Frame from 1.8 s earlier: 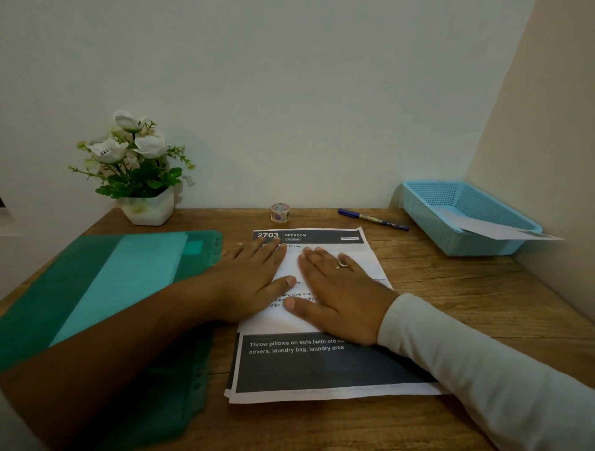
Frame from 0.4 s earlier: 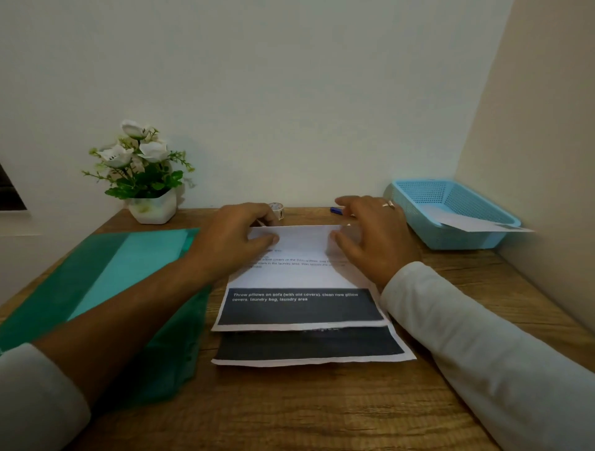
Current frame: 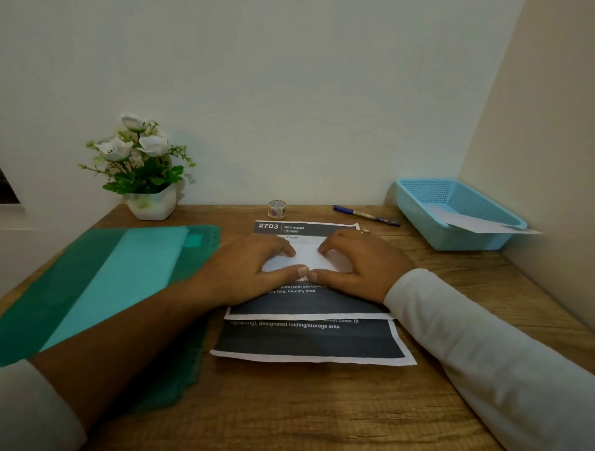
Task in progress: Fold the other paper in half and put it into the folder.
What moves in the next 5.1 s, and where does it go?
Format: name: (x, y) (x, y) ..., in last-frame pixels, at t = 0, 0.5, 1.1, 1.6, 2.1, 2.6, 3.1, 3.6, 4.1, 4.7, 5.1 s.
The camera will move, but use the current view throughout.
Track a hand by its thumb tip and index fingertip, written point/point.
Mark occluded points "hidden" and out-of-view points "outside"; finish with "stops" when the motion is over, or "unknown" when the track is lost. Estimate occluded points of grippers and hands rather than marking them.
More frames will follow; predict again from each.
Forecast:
printed paper sheet (throw pillows text, white back): (305, 279) (297, 281) (298, 279) (298, 278) (293, 281) (302, 278) (302, 278) (298, 253) (293, 256) (289, 257) (295, 257)
left hand: (303, 265)/(296, 249) (291, 266)/(283, 235) (290, 267)/(285, 235) (284, 264)/(288, 237) (280, 264)/(275, 235) (284, 269)/(269, 245) (278, 243)/(274, 226) (274, 243)/(272, 235) (285, 261)/(286, 238) (276, 265)/(260, 235) (278, 266)/(254, 243)
right hand: (310, 272)/(319, 251) (287, 278)/(297, 244) (303, 267)/(311, 237) (308, 266)/(316, 237) (295, 262)/(296, 240) (315, 262)/(325, 237) (315, 256)/(325, 221) (337, 237)/(337, 233) (297, 267)/(301, 246) (291, 266)/(304, 239) (308, 260)/(324, 231)

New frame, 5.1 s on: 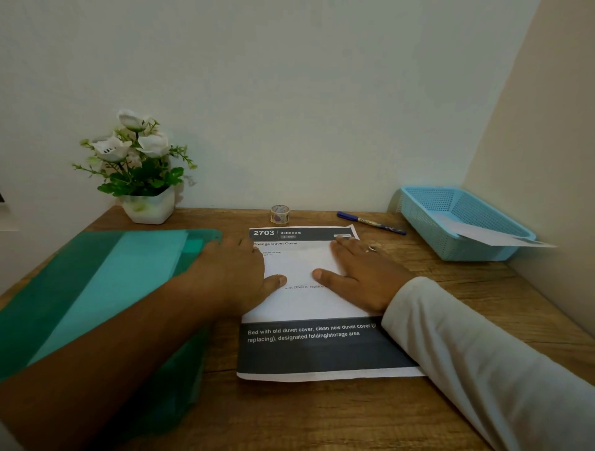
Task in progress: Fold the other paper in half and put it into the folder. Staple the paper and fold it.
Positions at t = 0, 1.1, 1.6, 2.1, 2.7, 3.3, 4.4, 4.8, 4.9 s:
printed paper sheet (throw pillows text, white back): (301, 266) (295, 238) (270, 214) (300, 219) (299, 221) (251, 216) (306, 280) (280, 352) (280, 352)
left hand: (285, 277)/(258, 251) (286, 203)/(291, 200) (220, 167)/(230, 170) (298, 212)/(295, 190) (290, 184)/(292, 158) (204, 146)/(207, 146) (244, 241)/(247, 239) (94, 322)/(95, 320) (62, 366)/(66, 359)
right hand: (316, 270)/(331, 240) (301, 205)/(291, 211) (353, 205)/(346, 212) (330, 186)/(319, 179) (319, 189)/(305, 190) (335, 220)/(328, 227) (360, 244)/(362, 244) (191, 310)/(191, 309) (123, 347)/(123, 344)

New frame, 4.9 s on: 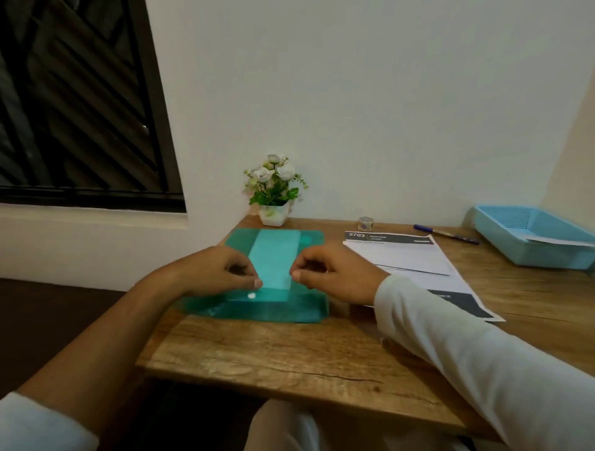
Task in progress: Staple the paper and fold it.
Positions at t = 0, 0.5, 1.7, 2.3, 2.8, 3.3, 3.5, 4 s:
white envelope: hidden hidden (254, 284) (259, 280) (263, 295) (256, 233) (291, 182) (371, 172)
green translucent plastic folder: (268, 274) (265, 276) (263, 277) (265, 275) (264, 273) (260, 294) (259, 278) (272, 263)
left hand: (262, 281)/(259, 281) (244, 280)/(248, 285) (244, 273)/(244, 277) (247, 274)/(246, 280) (249, 292)/(246, 291) (245, 283)/(247, 279) (250, 237)/(258, 241) (345, 181)/(353, 172)
right hand: (294, 273)/(291, 274) (280, 268)/(282, 288) (262, 301)/(259, 284) (272, 293)/(270, 287) (288, 308)/(281, 301) (290, 205)/(277, 208) (338, 144)/(324, 141) (412, 175)/(405, 159)

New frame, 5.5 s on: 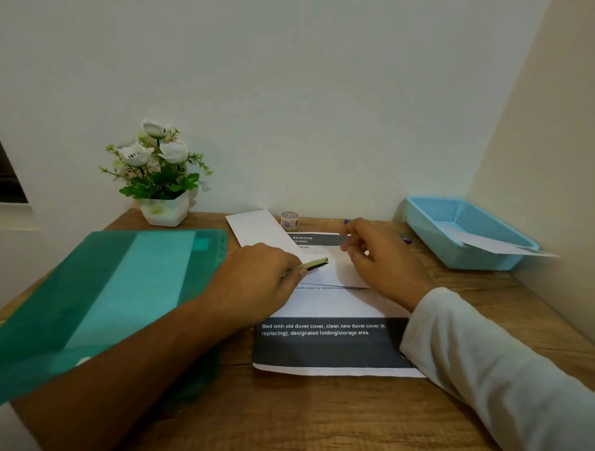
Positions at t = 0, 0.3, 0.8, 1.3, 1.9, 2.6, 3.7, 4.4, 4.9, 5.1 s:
printed paper sheet (throw pillows text, white back): (333, 271) (332, 263) (350, 277) (378, 305) (414, 286) (426, 291) (406, 313) (375, 309) (351, 294) (347, 294)
white envelope: (265, 238) (266, 237) (266, 239) (269, 240) (272, 240) (270, 240) (272, 242) (277, 242) stops
left hand: (306, 265)/(293, 280) (303, 269)/(298, 276) (306, 277)/(306, 262) (305, 281)/(308, 260) (305, 273)/(302, 272) (313, 264)/(310, 263) (310, 266)/(314, 261) (313, 268)/(316, 265) (315, 269)/(319, 265) (319, 272)/(318, 267)
right hand: (345, 252)/(339, 234) (308, 279)/(319, 237) (330, 270)/(327, 243) (356, 282)/(347, 268) (371, 224)/(377, 267) (388, 217)/(387, 265) (358, 229)/(365, 282) (361, 285)/(352, 284) (348, 285)/(339, 261) (353, 287)/(338, 257)

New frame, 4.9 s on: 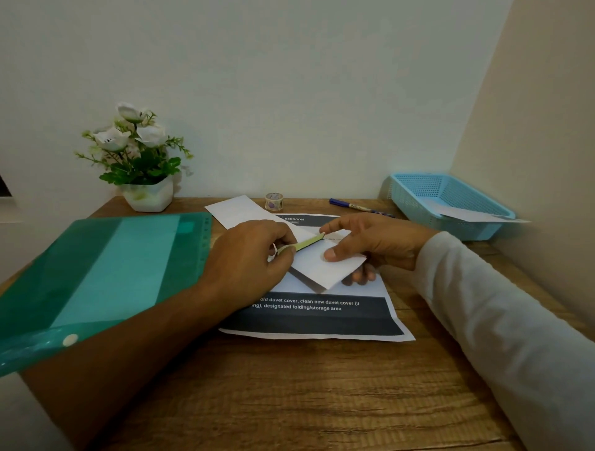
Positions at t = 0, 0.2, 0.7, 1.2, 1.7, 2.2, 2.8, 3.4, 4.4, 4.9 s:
printed paper sheet (throw pillows text, white back): (324, 262) (319, 262) (307, 244) (307, 239) (324, 232) hidden hidden hidden hidden hidden
white envelope: (257, 219) (255, 220) (252, 219) (252, 218) (272, 213) (264, 170) (279, 184) (287, 187) (270, 190) (301, 207)
left hand: (294, 244)/(298, 240) (298, 246)/(298, 242) (294, 239)/(294, 237) (297, 237)/(299, 237) (295, 218)/(297, 220) (270, 120)/(279, 114) (249, 76)/(252, 66) (240, 48)/(252, 28) (241, 27)/(237, 34) (246, 68)/(232, 66)
right hand: (327, 258)/(319, 236) (331, 260)/(318, 232) (313, 251)/(307, 217) (300, 245)/(304, 220) (322, 219)/(314, 212) (319, 37)/(301, 74) (304, 121)/(297, 117) (324, 72)/(329, 36) (336, 69)/(328, 74) (338, 98)/(343, 88)

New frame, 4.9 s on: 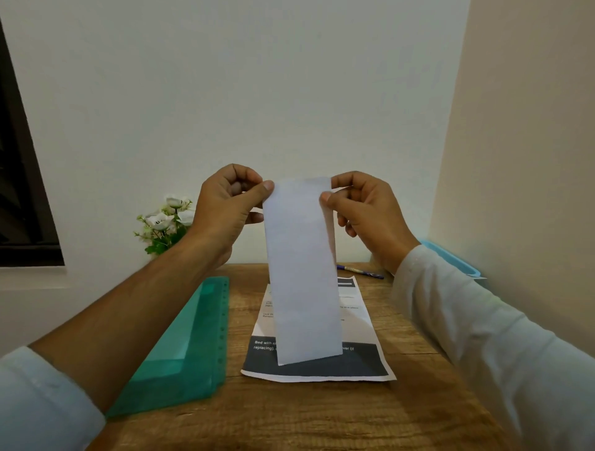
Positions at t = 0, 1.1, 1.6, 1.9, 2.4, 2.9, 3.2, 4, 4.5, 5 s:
white envelope: (303, 270) (308, 309) (284, 318) (281, 322) (286, 324) (292, 326) (293, 324) (285, 324) (304, 321) (302, 317)
left hand: (267, 184)/(259, 183) (256, 313)/(258, 311) (256, 316)/(254, 317) (251, 323)/(256, 314) (246, 330)/(251, 320) (231, 347)/(248, 325) (234, 343)/(250, 323) (235, 342)/(247, 329) (253, 310)/(262, 305) (267, 309)/(263, 295)
right hand: (325, 199)/(328, 192) (328, 298)/(321, 290) (279, 312)/(260, 307) (278, 320)/(252, 309) (270, 319)/(251, 311) (274, 314)/(251, 308) (279, 303)/(257, 300) (276, 310)/(256, 308) (270, 310)/(263, 308) (283, 329)/(281, 286)

